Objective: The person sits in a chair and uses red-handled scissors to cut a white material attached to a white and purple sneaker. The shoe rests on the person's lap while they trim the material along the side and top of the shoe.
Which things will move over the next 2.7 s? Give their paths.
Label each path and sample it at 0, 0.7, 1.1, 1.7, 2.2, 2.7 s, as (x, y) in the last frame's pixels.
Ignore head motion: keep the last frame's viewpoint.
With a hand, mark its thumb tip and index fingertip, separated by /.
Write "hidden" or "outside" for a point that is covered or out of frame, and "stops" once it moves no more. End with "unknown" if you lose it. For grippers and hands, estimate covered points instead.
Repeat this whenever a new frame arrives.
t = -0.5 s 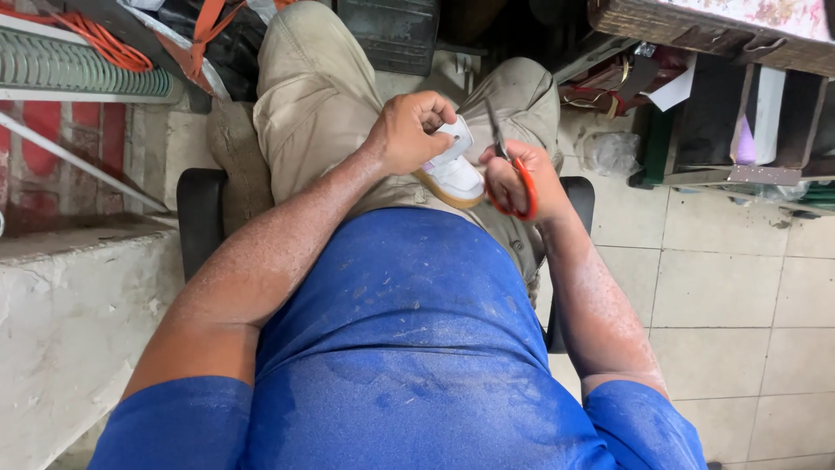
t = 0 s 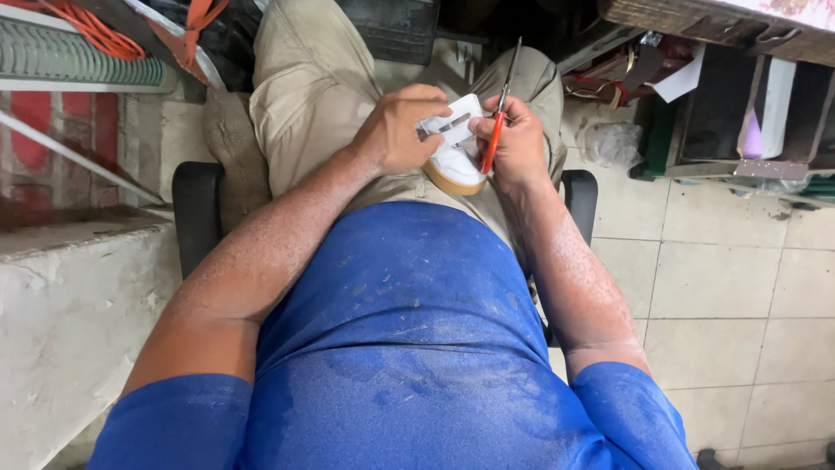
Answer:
red-handled scissors: (500, 114) (500, 112) (488, 140) (501, 132) (502, 141) (535, 133)
left hand: (435, 135)/(451, 112) (429, 116)/(432, 123) (430, 109)/(438, 114) (434, 112)/(439, 117) (431, 113)/(437, 117) (452, 116)/(460, 100)
right hand: (471, 120)/(486, 109) (475, 120)/(503, 99) (510, 147)/(508, 148) (522, 150)/(504, 128) (516, 153)/(509, 137) (511, 144)/(535, 119)

